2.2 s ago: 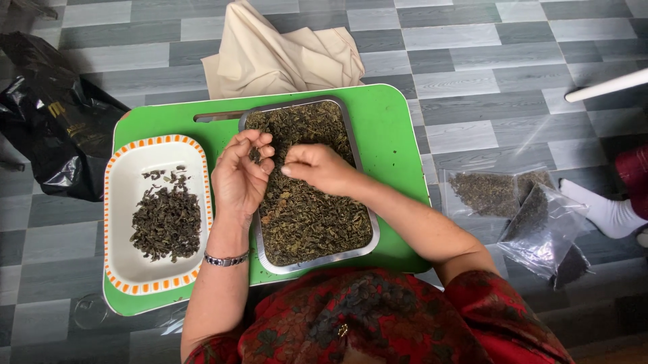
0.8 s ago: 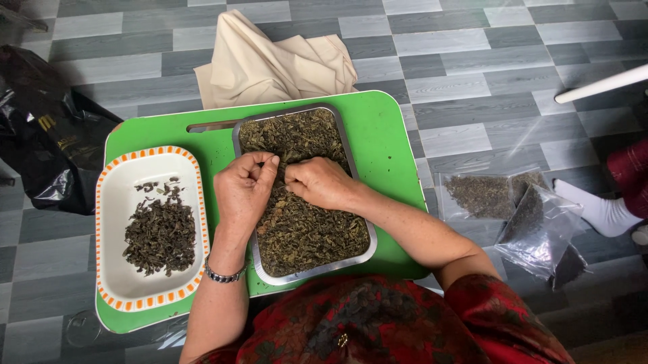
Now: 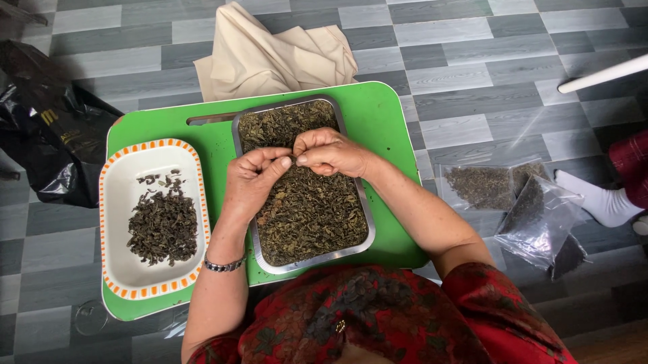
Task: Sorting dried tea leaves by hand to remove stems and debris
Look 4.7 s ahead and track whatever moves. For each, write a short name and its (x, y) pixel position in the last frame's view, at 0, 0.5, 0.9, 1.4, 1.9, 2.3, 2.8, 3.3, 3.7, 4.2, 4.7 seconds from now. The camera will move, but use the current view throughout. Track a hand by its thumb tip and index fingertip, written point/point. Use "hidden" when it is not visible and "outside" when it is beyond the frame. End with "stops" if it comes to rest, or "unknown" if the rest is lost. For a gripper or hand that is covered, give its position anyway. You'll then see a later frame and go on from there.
left hand: (290, 159)/(288, 154) (289, 174)/(292, 171) (281, 164)/(284, 162) (295, 173)/(292, 164) (287, 166)/(289, 161) (284, 172)/(285, 170) (266, 154)/(270, 156) (278, 167)/(282, 162) (289, 189)/(297, 183) (287, 195)/(291, 187) (278, 176)/(283, 172)
right hand: (299, 159)/(302, 162) (297, 168)/(292, 166) (297, 167)/(293, 170) (299, 158)/(299, 163) (310, 146)/(306, 151) (310, 141)/(305, 150) (305, 151)/(296, 155) (301, 155)/(292, 154) (312, 131)/(301, 140) (301, 159)/(300, 165) (306, 175)/(300, 175)

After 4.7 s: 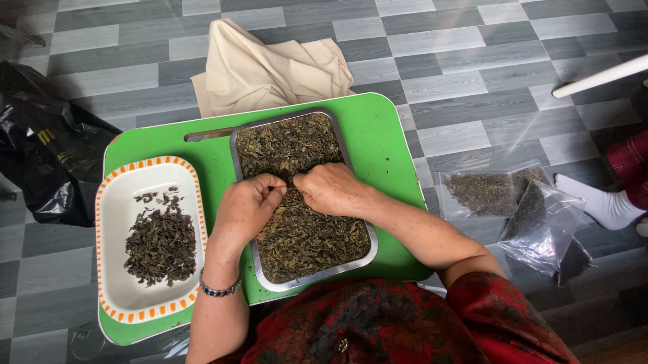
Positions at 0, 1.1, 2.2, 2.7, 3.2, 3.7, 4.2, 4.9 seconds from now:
left hand: (279, 193)/(285, 189) (285, 203)/(288, 200) (281, 191)/(286, 186) (291, 197)/(290, 188) (288, 198)/(290, 191) (284, 194)/(288, 188) (291, 197)/(293, 188) (278, 172)/(281, 171)
right hand: (307, 190)/(302, 190) (297, 175)/(298, 180) (303, 179)/(301, 187) (303, 183)/(290, 180) (301, 186)/(296, 185) (304, 182)/(298, 187) (307, 171)/(306, 180) (310, 188)/(296, 186)

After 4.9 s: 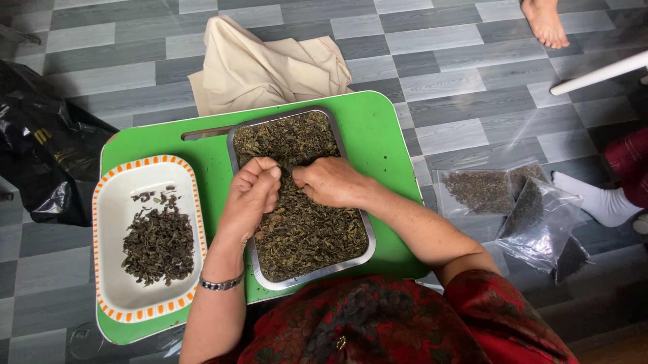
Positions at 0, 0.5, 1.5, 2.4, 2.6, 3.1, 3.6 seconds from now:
small handful of dark dried tea leaves: hidden (254, 184) (252, 185) (286, 185) (301, 187) (299, 193) (106, 259)
left hand: (276, 170)/(279, 170) (246, 172)/(252, 164) (249, 171)/(253, 165) (266, 163)/(283, 158) (277, 169)/(292, 168) (274, 177)/(295, 165) (73, 262)/(81, 233)
right hand: (308, 187)/(295, 185) (312, 171)/(299, 168) (296, 187)/(300, 189) (305, 149)/(291, 151) (315, 146)/(292, 155) (349, 182)/(297, 156) (295, 194)/(293, 193)

